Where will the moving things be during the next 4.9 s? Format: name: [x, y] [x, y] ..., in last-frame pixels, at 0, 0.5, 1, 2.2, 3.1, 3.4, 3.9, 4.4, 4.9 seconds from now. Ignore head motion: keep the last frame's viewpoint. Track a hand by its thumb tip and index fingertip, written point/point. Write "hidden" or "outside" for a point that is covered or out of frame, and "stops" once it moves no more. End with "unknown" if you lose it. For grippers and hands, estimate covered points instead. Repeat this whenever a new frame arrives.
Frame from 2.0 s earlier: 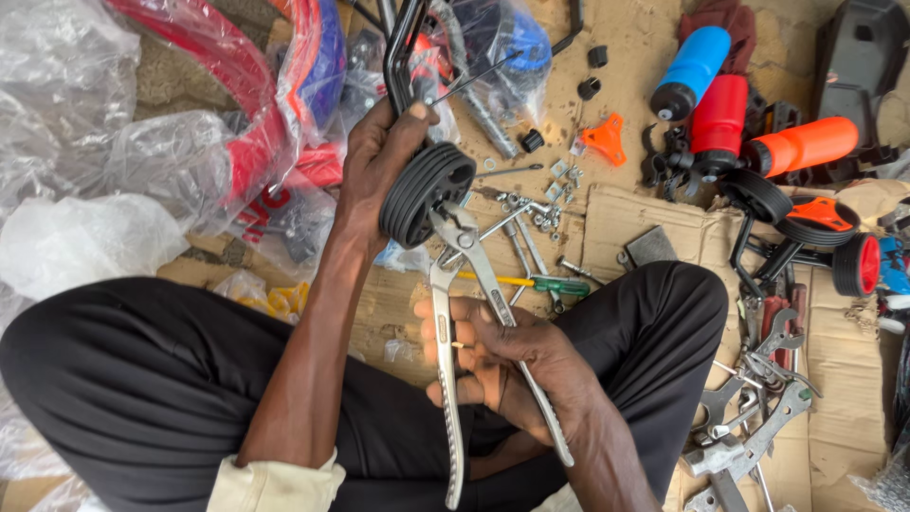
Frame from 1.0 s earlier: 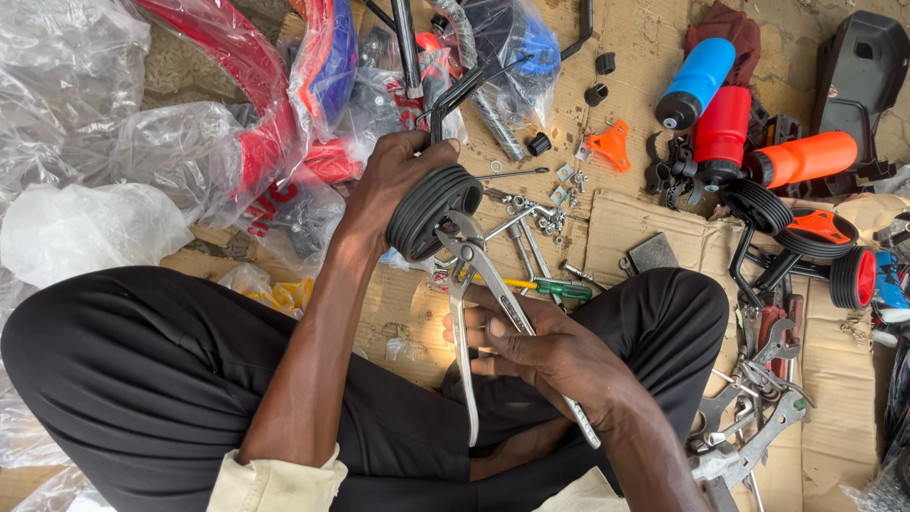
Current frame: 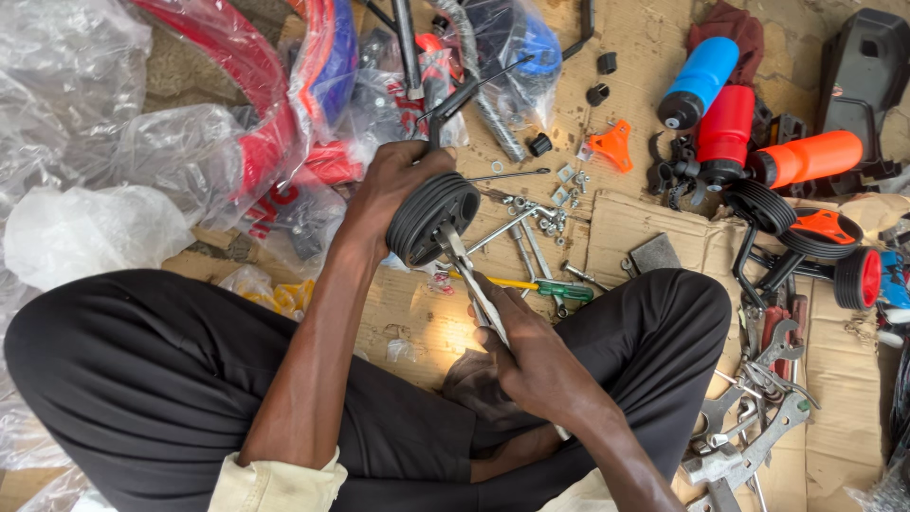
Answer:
black training wheel with bracket: [432, 216] [433, 137] [415, 130] [439, 145] [462, 161] [462, 160] [472, 158] [477, 149] [469, 145]
silver slip-joint pliers: [472, 282] [467, 256] stops
orange triangular hubcap: [613, 145] [613, 145] [600, 152] [449, 145] [480, 182] [469, 190] [484, 187] [494, 169] [491, 159]
left hand: [445, 158]/[443, 186] [379, 79]/[431, 90] [379, 88]/[419, 88] [411, 112]/[423, 84] [481, 209]/[467, 93] [489, 189]/[459, 100] [501, 176]/[469, 104] [482, 154]/[475, 117] [471, 148]/[462, 113]
right hand: [477, 332]/[472, 277] [512, 307]/[530, 260] [591, 172]/[597, 142] [439, 179]/[464, 127] [509, 191]/[504, 133] [505, 185]/[495, 145] [520, 176]/[505, 148] [521, 173]/[516, 141] [502, 168]/[500, 135]

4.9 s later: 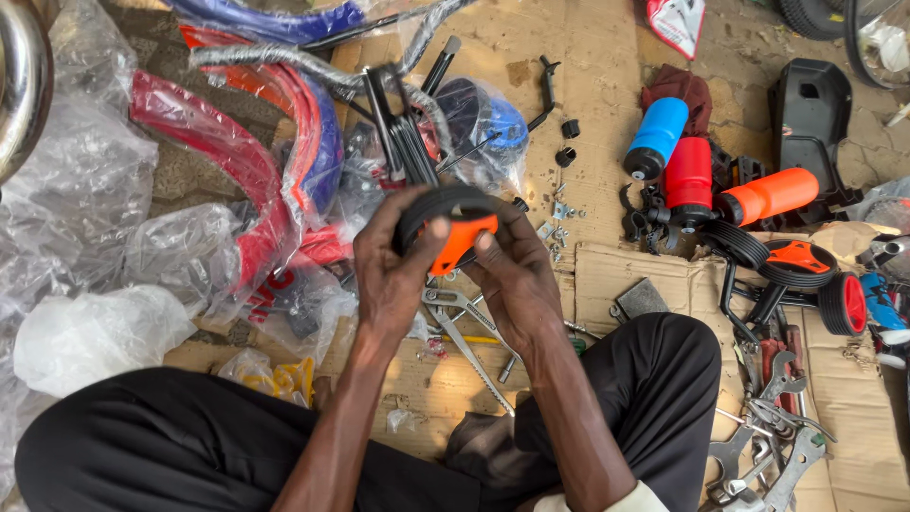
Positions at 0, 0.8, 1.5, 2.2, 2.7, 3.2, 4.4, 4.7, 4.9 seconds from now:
black training wheel with bracket: [445, 220] [430, 225] [456, 236] [489, 252] [545, 222] outside [837, 252] stops
orange triangular hubcap: [458, 239] [446, 237] [459, 250] [474, 264] [511, 226] [898, 220] hidden hidden hidden
clear plastic bag with red lettering: [483, 131] [483, 131] [483, 131] [483, 131] [483, 131] [483, 131] [485, 134] [505, 94] [561, 87]
blue plastic hubcap: [505, 127] [505, 127] [505, 127] [505, 127] [505, 127] [505, 127] [506, 134] [509, 83] [556, 75]
left hand: [445, 224]/[436, 193] [430, 213]/[417, 190] [466, 267]/[450, 212] [485, 278]/[485, 199] [483, 248]/[496, 255] [409, 194]/[441, 246] [368, 194]/[394, 213] [387, 196]/[400, 217] [395, 192]/[387, 193]
right hand: [476, 238]/[474, 207] [428, 266]/[455, 230] [450, 257]/[455, 216] [500, 239]/[518, 192] [539, 276]/[542, 270] [798, 289]/[789, 297] [523, 172]/[526, 184] [577, 70]/[575, 56] [630, 0]/[642, 0]

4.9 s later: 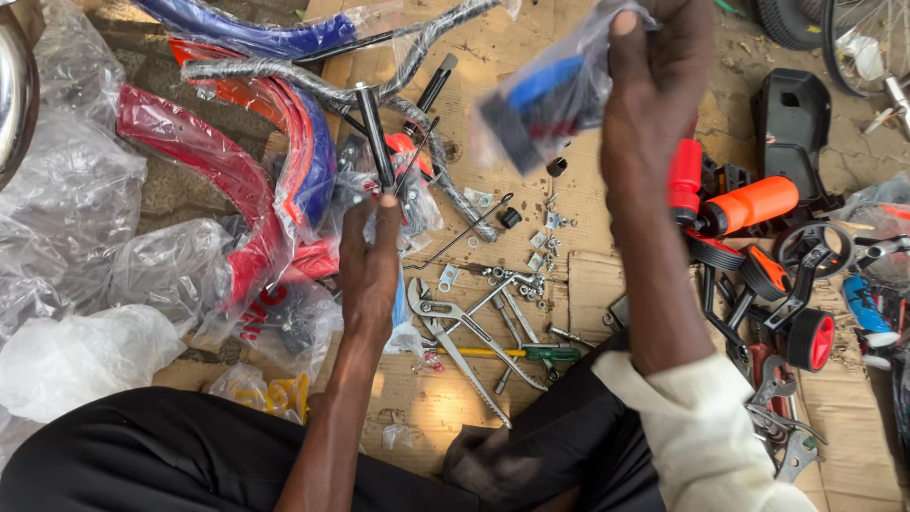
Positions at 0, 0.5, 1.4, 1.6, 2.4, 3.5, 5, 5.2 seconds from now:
clear plastic bag with red lettering: [552, 94] [443, 199] [439, 182] [440, 184] [447, 241] [496, 236] [555, 137] [554, 147]
blue plastic hubcap: [546, 82] [499, 155] [433, 260] [427, 262] [443, 223] hidden [464, 229] [464, 229]
left hand: [389, 201]/[381, 201] [400, 212]/[407, 197] [433, 215]/[431, 225] [431, 213]/[432, 216] [412, 222]/[412, 215] [428, 193]/[429, 218] [425, 117]/[421, 143] [414, 110]/[409, 132]
right hand: [616, 10]/[628, 10] [487, 151]/[497, 132] [442, 220]/[444, 210] [447, 212]/[449, 208] [510, 198]/[501, 195] [548, 198]/[554, 206] [681, 114]/[685, 129] [698, 124]/[698, 129]

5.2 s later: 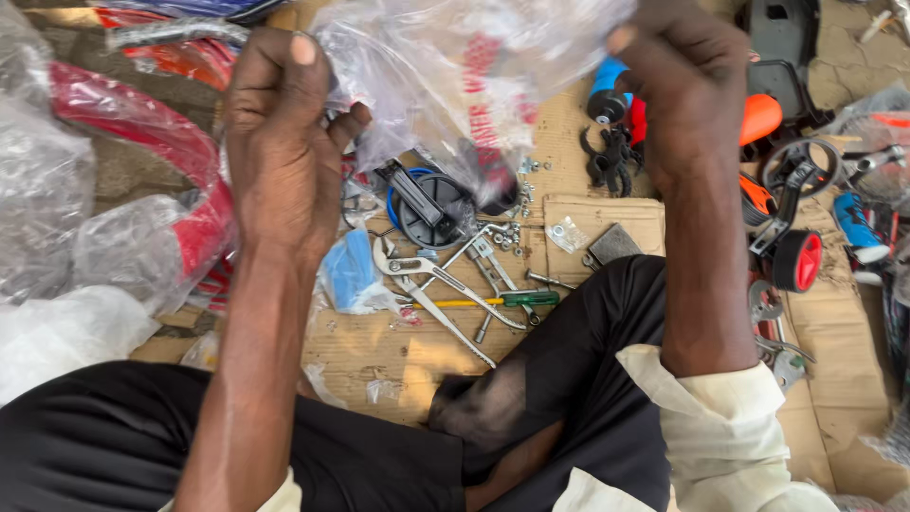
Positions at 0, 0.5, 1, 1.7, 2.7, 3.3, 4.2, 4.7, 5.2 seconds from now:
clear plastic bag with red lettering: [455, 78] [459, 104] [258, 319] [223, 347] stops
black plastic wheel: [434, 210] [434, 210] [434, 210] [434, 210] [419, 208] [332, 145] [354, 156] [361, 198] [390, 198]
small clear hardware packet: [566, 233] [566, 233] [566, 233] [566, 233] [566, 233] [566, 233] [566, 233] [541, 230] [499, 215]
small whitish plastic packet: hidden [447, 198] [447, 198] [447, 198] [437, 189] [533, 205] [644, 223] [641, 231] [641, 231]
left hand: [305, 54]/[310, 81] [363, 119]/[358, 141] [223, 121]/[223, 125] [339, 173]/[339, 175] [414, 226]/[405, 207] [322, 162]/[319, 153] [331, 148]/[327, 146] [359, 186]/[336, 182] [398, 175]/[398, 178]
right hand: [629, 45]/[628, 50] [533, 126]/[555, 87] [275, 345]/[237, 317] [316, 359]/[292, 327] [465, 191]/[460, 183] [440, 148]/[437, 145] [638, 211]/[645, 191] [549, 241]/[558, 222] [511, 233]/[524, 225]

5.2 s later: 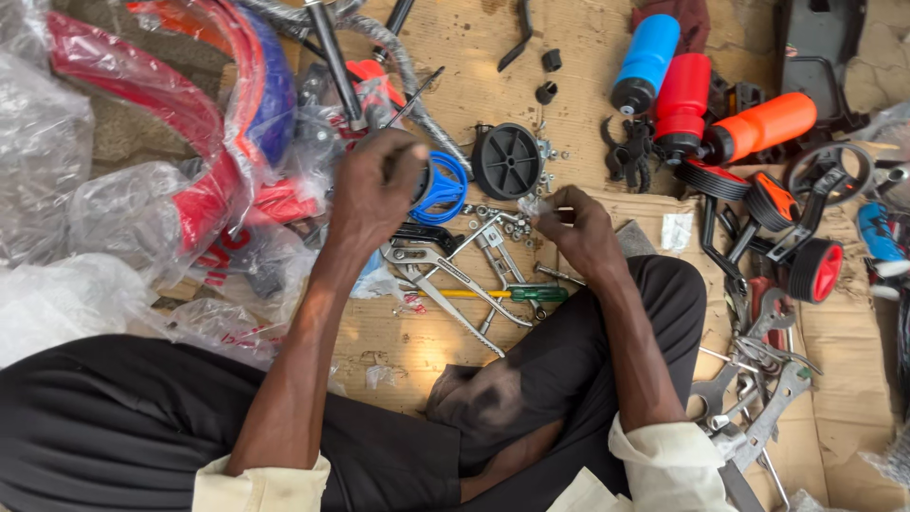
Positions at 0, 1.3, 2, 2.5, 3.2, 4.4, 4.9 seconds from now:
black plastic wheel: [418, 182] [400, 174] stops
small clear hardware packet: [533, 208] [366, 139] [373, 137] [397, 143] [405, 146] [438, 172] [429, 156]
green and yellow screwdriver: [510, 294] [510, 294] [510, 297] [508, 246] [526, 243] [501, 224] [483, 354]
left hand: [422, 154]/[421, 156] [385, 146]/[374, 133] [381, 136]/[375, 130] [390, 127]/[401, 130] [400, 145]/[398, 137] [438, 158]/[433, 153] [418, 158]/[418, 147]
right hand: [531, 221]/[546, 214] [469, 272]/[467, 265] [443, 310]/[439, 288] [471, 218]/[468, 182] [489, 211]/[485, 190] [458, 173]/[463, 146] [445, 270]/[452, 232]

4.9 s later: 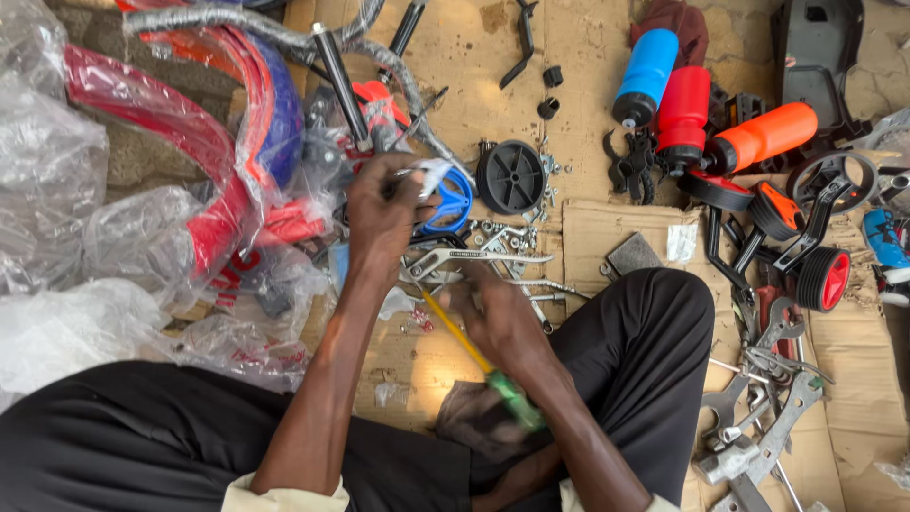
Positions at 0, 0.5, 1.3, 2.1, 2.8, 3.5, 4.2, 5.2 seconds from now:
black plastic wheel: [402, 197] [402, 197] [402, 197] [402, 197] [402, 197] [408, 159] [277, 150] [373, 174]
black metal wheel bracket: [434, 239] [434, 239] [434, 239] [434, 239] [434, 239] [434, 239] [476, 215] [438, 233]
small clear hardware packet: [429, 175] [451, 207] [404, 336] [456, 316] [456, 316] [456, 316] [456, 316] hidden
green and yellow screwdriver: [488, 370] [427, 404] stops
left hand: [418, 176]/[418, 166] [443, 208]/[453, 185] [378, 156]/[366, 149] [460, 235]/[474, 211] [384, 297]/[370, 291] [429, 175]/[367, 114] [233, 120]/[259, 100] [372, 176]/[417, 168]
right hand: [448, 287]/[453, 249] [460, 209]/[467, 210] [419, 329]/[415, 324] [513, 217]/[469, 219] [576, 186]/[564, 189] [561, 176]/[559, 169] [460, 219]/[465, 209] [432, 248]/[431, 212]

